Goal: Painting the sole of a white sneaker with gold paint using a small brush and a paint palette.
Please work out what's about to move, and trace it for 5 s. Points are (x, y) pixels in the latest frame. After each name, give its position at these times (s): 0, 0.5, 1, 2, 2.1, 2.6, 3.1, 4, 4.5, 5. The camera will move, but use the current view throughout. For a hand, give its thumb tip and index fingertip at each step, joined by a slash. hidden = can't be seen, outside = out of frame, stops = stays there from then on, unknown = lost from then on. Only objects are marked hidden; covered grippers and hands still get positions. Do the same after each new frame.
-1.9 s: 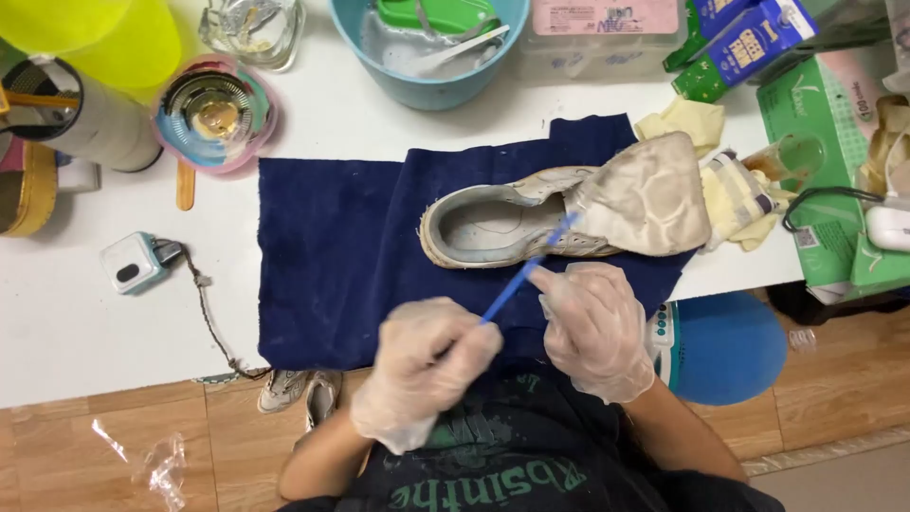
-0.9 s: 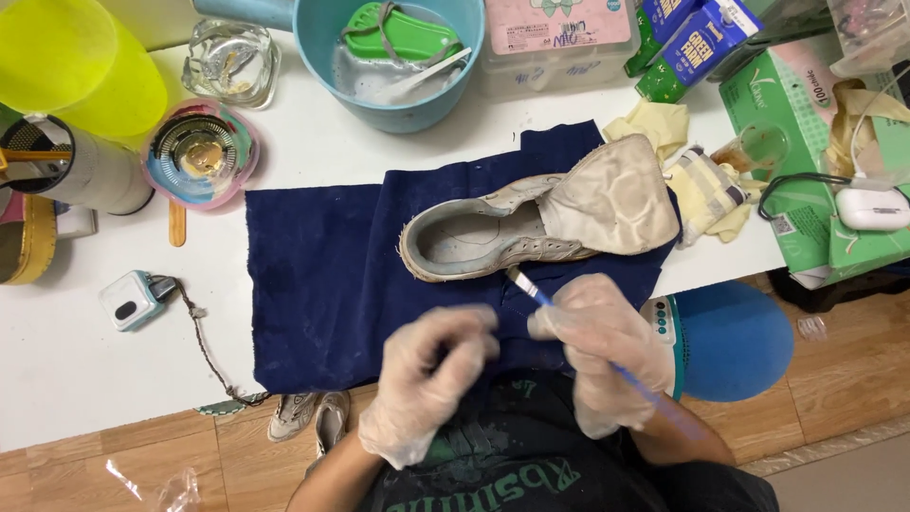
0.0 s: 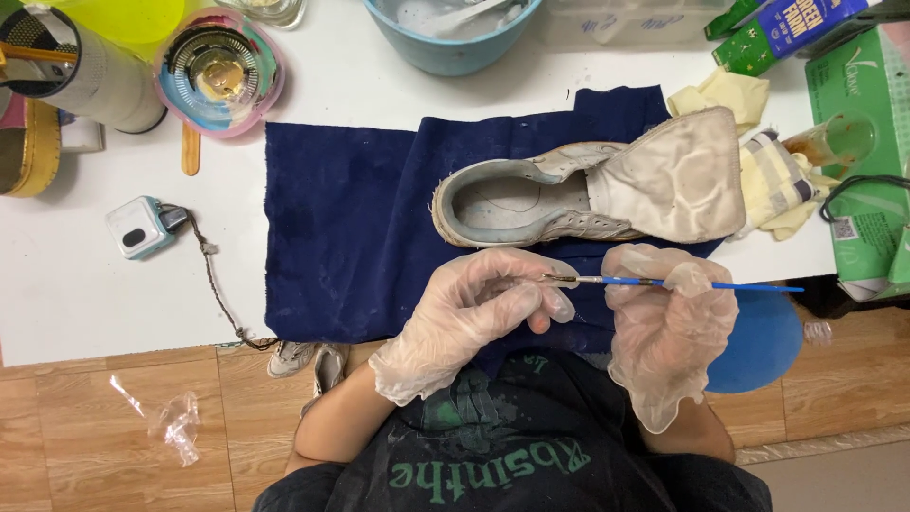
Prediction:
small blue paintbrush: (668, 283) (654, 290) (640, 353) (693, 345) (695, 338) (702, 237) (638, 281) (632, 281) (641, 291) (756, 247)
left hand: (537, 294)/(553, 280) (544, 282)/(556, 263) (541, 265)/(531, 256) (449, 272)/(433, 279) (435, 265)/(422, 274) (440, 271)/(434, 269) (540, 338)/(553, 330) (544, 342)/(552, 349) (520, 330)/(543, 347) (508, 324)/(521, 339)
right hand: (659, 345)/(670, 271) (674, 269)/(631, 268) (624, 319)/(602, 313) (702, 321)/(672, 305) (680, 298)/(661, 295) (728, 222)/(721, 228) (644, 254)/(600, 296) (627, 257)/(594, 294) (631, 285)/(593, 297) (800, 218)/(774, 243)

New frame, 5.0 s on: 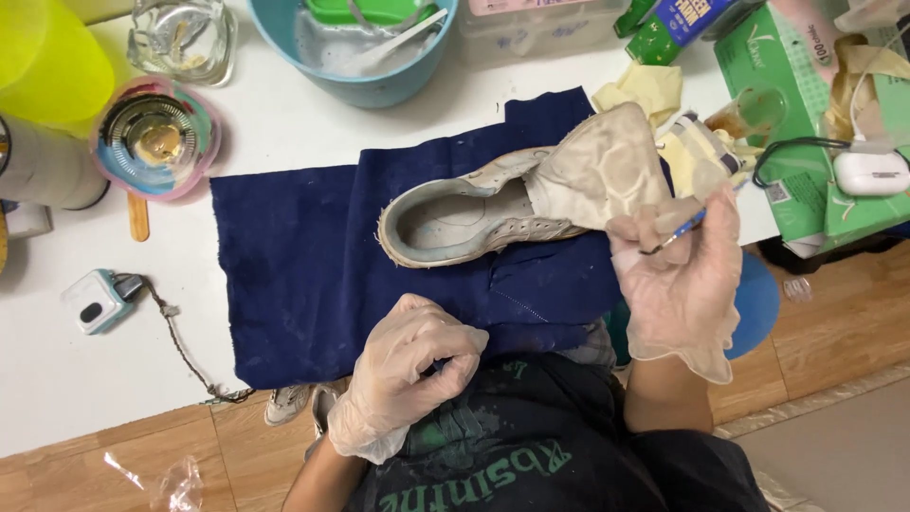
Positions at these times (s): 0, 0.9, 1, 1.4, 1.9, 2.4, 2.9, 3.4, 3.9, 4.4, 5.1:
small blue paintbrush: (688, 225) (601, 278) (599, 277) (592, 279) (688, 269) (697, 227) (608, 276) (605, 278) (696, 258) (685, 222) (616, 280)
left hand: (467, 338)/(478, 351) (504, 348)/(519, 345) (501, 349)/(512, 356) (506, 352)/(516, 358) (480, 345)/(491, 354) (486, 334)/(495, 348) (512, 348)/(519, 347) (510, 348)/(518, 355) (488, 346)/(502, 353) (491, 339)/(490, 346) (503, 347)/(511, 335)
right hand: (720, 192)/(702, 218) (587, 270)/(593, 264) (592, 272)/(588, 259) (576, 272)/(585, 269) (699, 238)/(674, 282) (722, 189)/(706, 192) (582, 266)/(603, 272) (580, 249)/(600, 264) (715, 232)/(680, 272) (707, 193)/(697, 200) (583, 261)/(609, 270)

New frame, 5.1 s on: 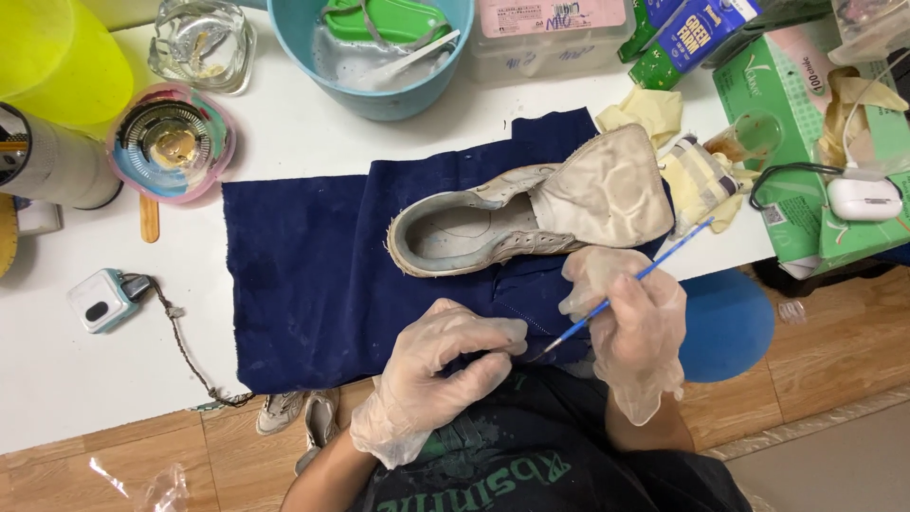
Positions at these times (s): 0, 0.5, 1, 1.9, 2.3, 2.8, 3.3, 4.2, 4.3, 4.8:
small blue paintbrush: (620, 292) (574, 344) (579, 353) (614, 381) (610, 358) (583, 364) (568, 363) (566, 360) (564, 358) (556, 352)
left hand: (508, 355)/(516, 343) (477, 387)/(513, 335) (482, 389)/(524, 353) (510, 426)/(566, 357) (471, 422)/(537, 348) (461, 421)/(520, 359) (431, 419)/(500, 366) (436, 407)/(496, 361) (437, 405)/(498, 359) (446, 401)/(506, 350)
right hand: (588, 273)/(614, 281) (506, 340)/(527, 307) (537, 321)/(527, 339) (579, 339)/(586, 341) (540, 373)/(546, 323) (556, 330)/(544, 337) (521, 398)/(525, 349) (545, 349)/(570, 324) (534, 331)/(560, 324) (569, 329)/(563, 338)

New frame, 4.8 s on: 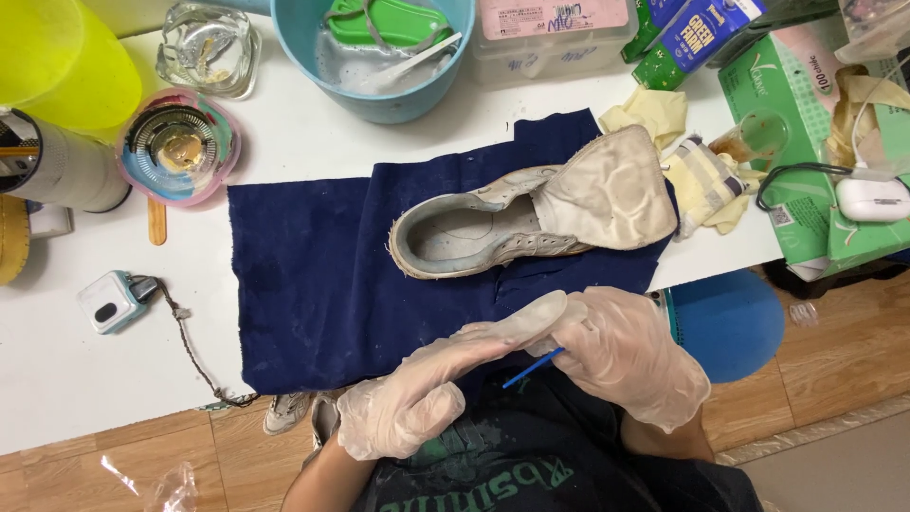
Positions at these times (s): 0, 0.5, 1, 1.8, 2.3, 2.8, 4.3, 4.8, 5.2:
small blue paintbrush: (560, 350) (595, 340) (598, 345) (573, 354) (510, 396) (411, 439) hidden (545, 388) (693, 278)
left hand: (450, 396)/(509, 347) (450, 404)/(508, 361) (446, 400)/(507, 355) (422, 388)/(479, 354) (396, 383)/(438, 298) (348, 368)/(252, 200) (345, 320)/(290, 272) (380, 327)/(327, 362) (333, 323)/(304, 391)
right hand: (573, 327)/(567, 335) (560, 321)/(579, 306) (558, 337)/(585, 322) (544, 346)/(557, 327) (460, 415)/(465, 343) (404, 392)/(416, 394) (383, 451)/(395, 454) (496, 331)/(495, 360) (699, 173)/(735, 226)

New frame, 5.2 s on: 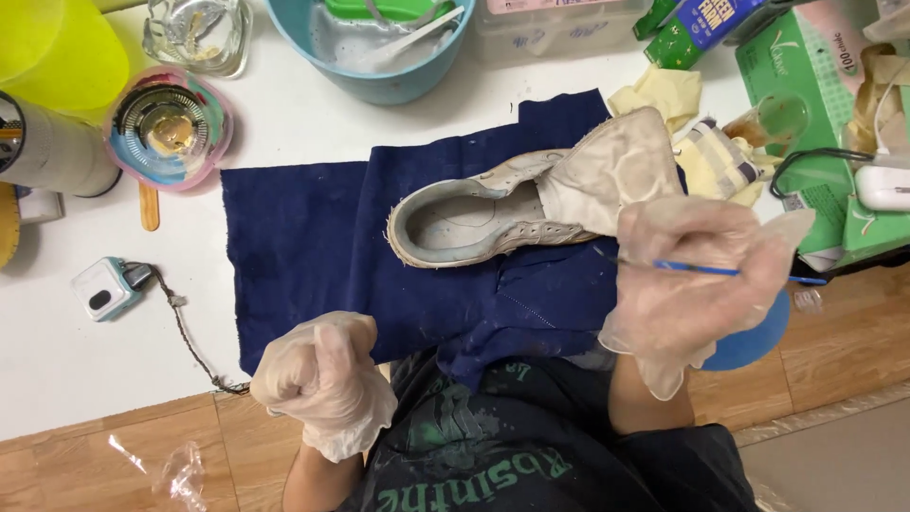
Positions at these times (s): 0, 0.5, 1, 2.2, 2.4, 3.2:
small blue paintbrush: (708, 270) (707, 284) (677, 287) (690, 290) (686, 288) (682, 287)
left hand: (329, 315)/(300, 385) (357, 333)/(335, 373) (254, 304)/(205, 262) (159, 176)/(161, 180) (154, 174)/(158, 174) (202, 145)/(166, 175)
right hand: (718, 158)/(756, 215) (681, 281)/(773, 272) (665, 228)/(725, 291) (655, 270)/(742, 274) (658, 276)/(738, 269) (654, 266)/(727, 263)

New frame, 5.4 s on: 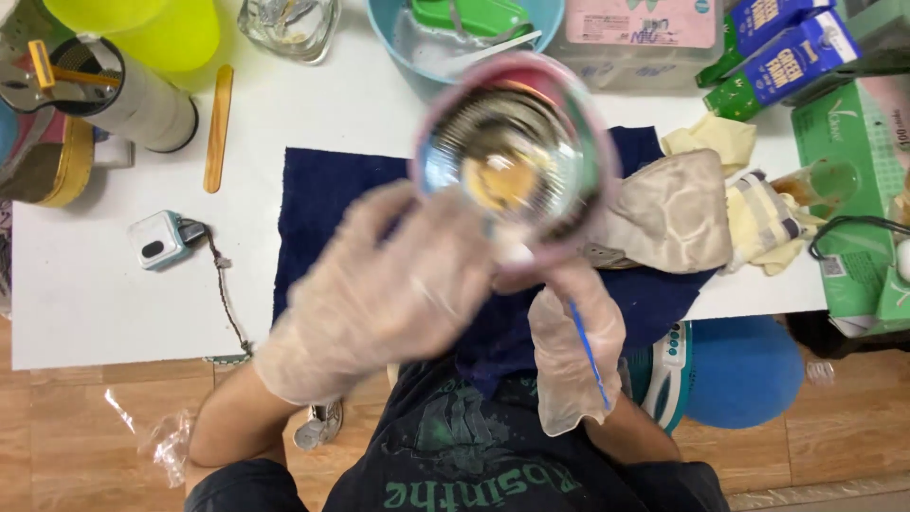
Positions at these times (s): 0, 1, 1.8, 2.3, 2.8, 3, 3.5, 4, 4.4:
small blue paintbrush: (579, 324) (653, 328) (660, 322) (699, 323) (719, 324) (718, 320) (717, 316) (707, 315) (701, 313)
pink paint palette dish: (515, 164) (599, 217) (597, 231) (640, 223) (664, 220) (663, 219) (661, 220) (647, 221) (638, 222)
clear paint-stained plastic lid: (508, 159) (608, 208) (525, 189) (467, 163) (468, 163) (430, 146) (341, 105) (341, 132) (355, 168)
left hand: (485, 250)/(488, 229) (543, 289)/(567, 253) (451, 179)/(450, 170) (383, 181)/(379, 172) (383, 163)/(386, 164) (360, 172)/(370, 160) (312, 147)/(333, 155) (323, 166)/(337, 178) (341, 186)/(353, 204)
right hand: (545, 300)/(514, 274) (618, 278)/(614, 239) (641, 290)/(636, 229) (685, 302)/(647, 217) (711, 292)/(681, 215) (712, 290)/(687, 214) (711, 286)/(675, 210) (696, 268)/(685, 218) (685, 272)/(686, 220)

